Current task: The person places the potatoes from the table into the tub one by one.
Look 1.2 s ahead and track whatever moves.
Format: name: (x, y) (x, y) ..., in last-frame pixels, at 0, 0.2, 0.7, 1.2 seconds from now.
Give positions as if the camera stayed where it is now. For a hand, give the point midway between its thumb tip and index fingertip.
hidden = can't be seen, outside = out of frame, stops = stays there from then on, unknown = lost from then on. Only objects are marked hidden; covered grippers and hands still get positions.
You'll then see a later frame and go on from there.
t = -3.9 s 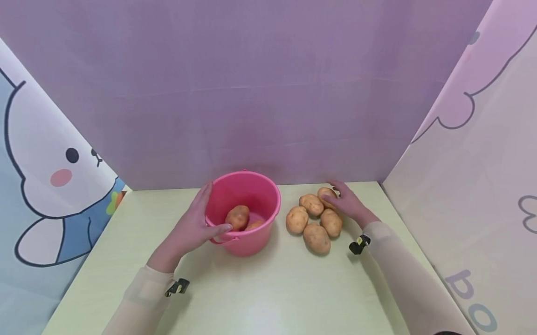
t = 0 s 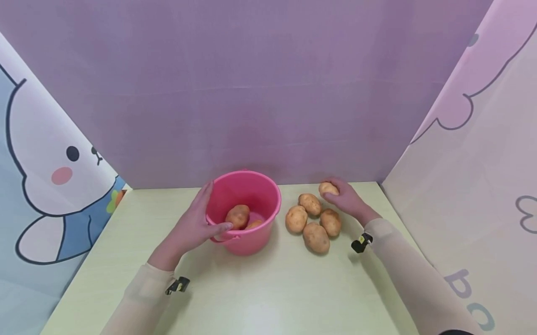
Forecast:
light brown potato: (329, 190) (327, 189) (322, 189) (317, 187)
right hand: (321, 188) (320, 188) (314, 188) (308, 186)

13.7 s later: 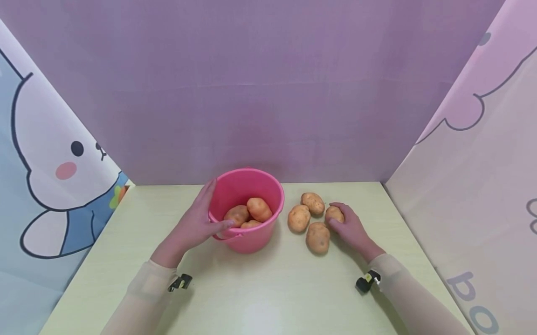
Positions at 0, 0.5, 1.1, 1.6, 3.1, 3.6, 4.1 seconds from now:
light brown potato: (335, 218) (334, 213) (336, 207) (334, 205) (323, 194) (320, 192) (316, 189)
right hand: (328, 211) (328, 208) (329, 202) (328, 200) (316, 190) (312, 188) (307, 185)

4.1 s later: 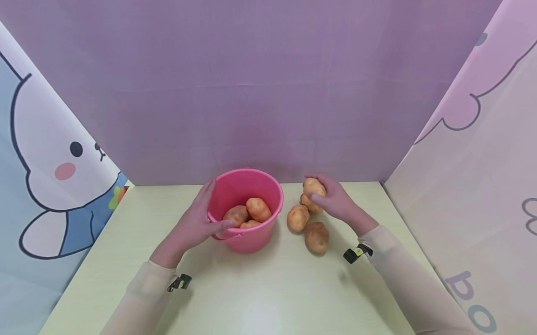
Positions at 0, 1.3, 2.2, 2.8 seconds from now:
light brown potato: (315, 189) (300, 182) (281, 183) (269, 185)
right hand: (306, 185) (290, 179) (269, 182) (258, 184)

